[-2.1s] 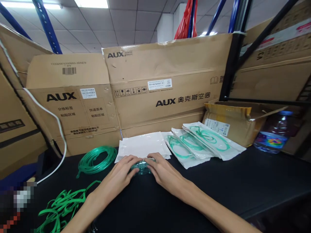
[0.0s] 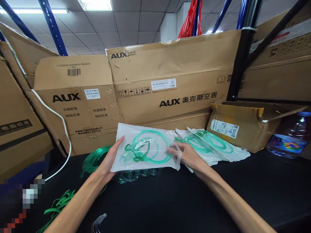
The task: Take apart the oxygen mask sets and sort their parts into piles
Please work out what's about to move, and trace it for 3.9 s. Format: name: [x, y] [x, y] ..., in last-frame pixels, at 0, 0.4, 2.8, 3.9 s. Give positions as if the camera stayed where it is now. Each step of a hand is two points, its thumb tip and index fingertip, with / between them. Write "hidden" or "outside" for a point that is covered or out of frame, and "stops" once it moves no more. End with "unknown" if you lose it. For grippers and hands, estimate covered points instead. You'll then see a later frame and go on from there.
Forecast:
white and clear pouch: [146, 148] [143, 140] [143, 148] [143, 148]
green oxygen tubing: [152, 146] [179, 137] [182, 209] [168, 195]
clear green oxygen mask: [127, 155] [132, 145] outside outside
green elastic strap: [138, 153] [145, 144] [156, 215] [156, 225]
left hand: [127, 138]/[134, 140] [125, 136]/[129, 140] outside/[139, 219] outside/[150, 227]
right hand: [164, 148]/[169, 153] [194, 127]/[195, 132] [194, 178]/[203, 198] outside

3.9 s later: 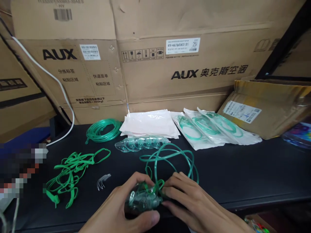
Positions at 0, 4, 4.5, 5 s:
green oxygen tubing: [171, 166] hidden [192, 196] [184, 171]
clear green oxygen mask: [142, 200] [121, 181] stops
green elastic strap: [156, 188] [135, 161] stops

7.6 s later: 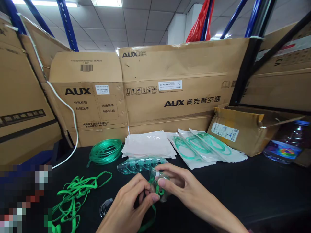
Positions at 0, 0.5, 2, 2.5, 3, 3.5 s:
clear green oxygen mask: [158, 182] [177, 167] [159, 182] [163, 182] [166, 180] [165, 180]
green elastic strap: [154, 206] [162, 180] [152, 180] [160, 194] [153, 192] [152, 188]
left hand: [155, 192]/[152, 202] [155, 198]/[153, 206] [157, 193]/[155, 202] [152, 181]/[153, 184] [154, 185]/[153, 185] [155, 185]/[154, 197]
right hand: [156, 181]/[153, 174] [173, 159]/[169, 159] [157, 176]/[156, 170] [157, 179]/[152, 171] [160, 178]/[156, 172] [158, 178]/[155, 173]

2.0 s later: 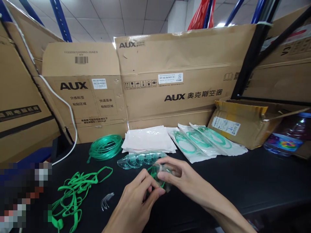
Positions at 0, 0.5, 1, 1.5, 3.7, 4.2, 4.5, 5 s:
clear green oxygen mask: [161, 177] [165, 177] [168, 175] [167, 174] hidden hidden hidden [147, 175]
green elastic strap: [154, 175] [161, 188] [155, 186] [154, 182] [111, 163] [104, 175] [94, 171] [94, 171]
small metal nose clip: [160, 170] [161, 170] [162, 170] [161, 169] hidden hidden hidden [144, 174]
left hand: [158, 187]/[157, 195] [153, 175]/[154, 179] [156, 179]/[155, 179] [156, 179]/[156, 191] [113, 163]/[114, 165] [104, 180]/[110, 170] [98, 176]/[104, 168] [145, 169]/[147, 182]

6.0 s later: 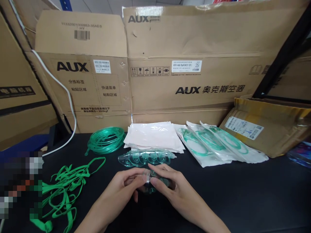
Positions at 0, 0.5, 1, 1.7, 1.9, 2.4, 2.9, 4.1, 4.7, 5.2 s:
clear green oxygen mask: [151, 182] [157, 180] [156, 180] [157, 178] [161, 181] [163, 187] [161, 185] [162, 198] [162, 202] [182, 154]
small metal nose clip: [148, 178] [154, 173] [153, 170] [153, 170] [156, 174] [155, 183] [152, 183] [130, 203] [104, 204] hidden
left hand: [150, 173]/[153, 174] [151, 173]/[149, 170] [149, 172]/[152, 177] [150, 174]/[153, 178] [152, 177]/[156, 180] [153, 191]/[160, 176] [152, 188]/[158, 175] [124, 205]/[131, 202] [101, 208]/[113, 196] [153, 162]/[160, 154]
right hand: [152, 178]/[146, 164] [155, 173]/[150, 171] [154, 173]/[147, 165] [156, 174]/[145, 167] [158, 175]/[148, 170] [158, 183]/[163, 181] [160, 192]/[156, 182] [162, 204]/[158, 184] [163, 208]/[158, 187] [184, 154]/[179, 144]

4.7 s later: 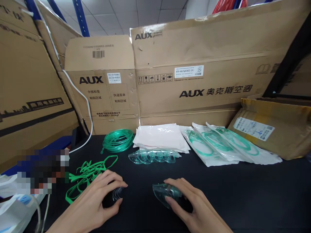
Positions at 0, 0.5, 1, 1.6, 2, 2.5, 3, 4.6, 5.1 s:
clear green oxygen mask: [166, 194] [184, 152] [176, 156] [172, 156] [175, 156] stops
white and clear pouch: [242, 144] [242, 144] [242, 144] [242, 144] [238, 142] [250, 128] [156, 130] [163, 133] [160, 136]
oxygen mask with green tubing and strap: [238, 142] [238, 142] [238, 142] [238, 142] [234, 140] [250, 129] [154, 127] [164, 132] hidden
left hand: [116, 197]/[125, 187] [158, 159]/[164, 153] [164, 154]/[167, 152] [163, 154]/[167, 151] [164, 152]/[168, 150] [164, 149]/[169, 148] [148, 132]/[151, 127] [138, 127]/[139, 133] [146, 126]/[143, 119]
right hand: [168, 199]/[163, 182] [186, 152]/[182, 144] [181, 156]/[174, 150] [179, 154]/[172, 145] [220, 136]/[222, 133] [241, 111]/[241, 112] [161, 141]/[151, 138] [182, 121]/[182, 125] unknown

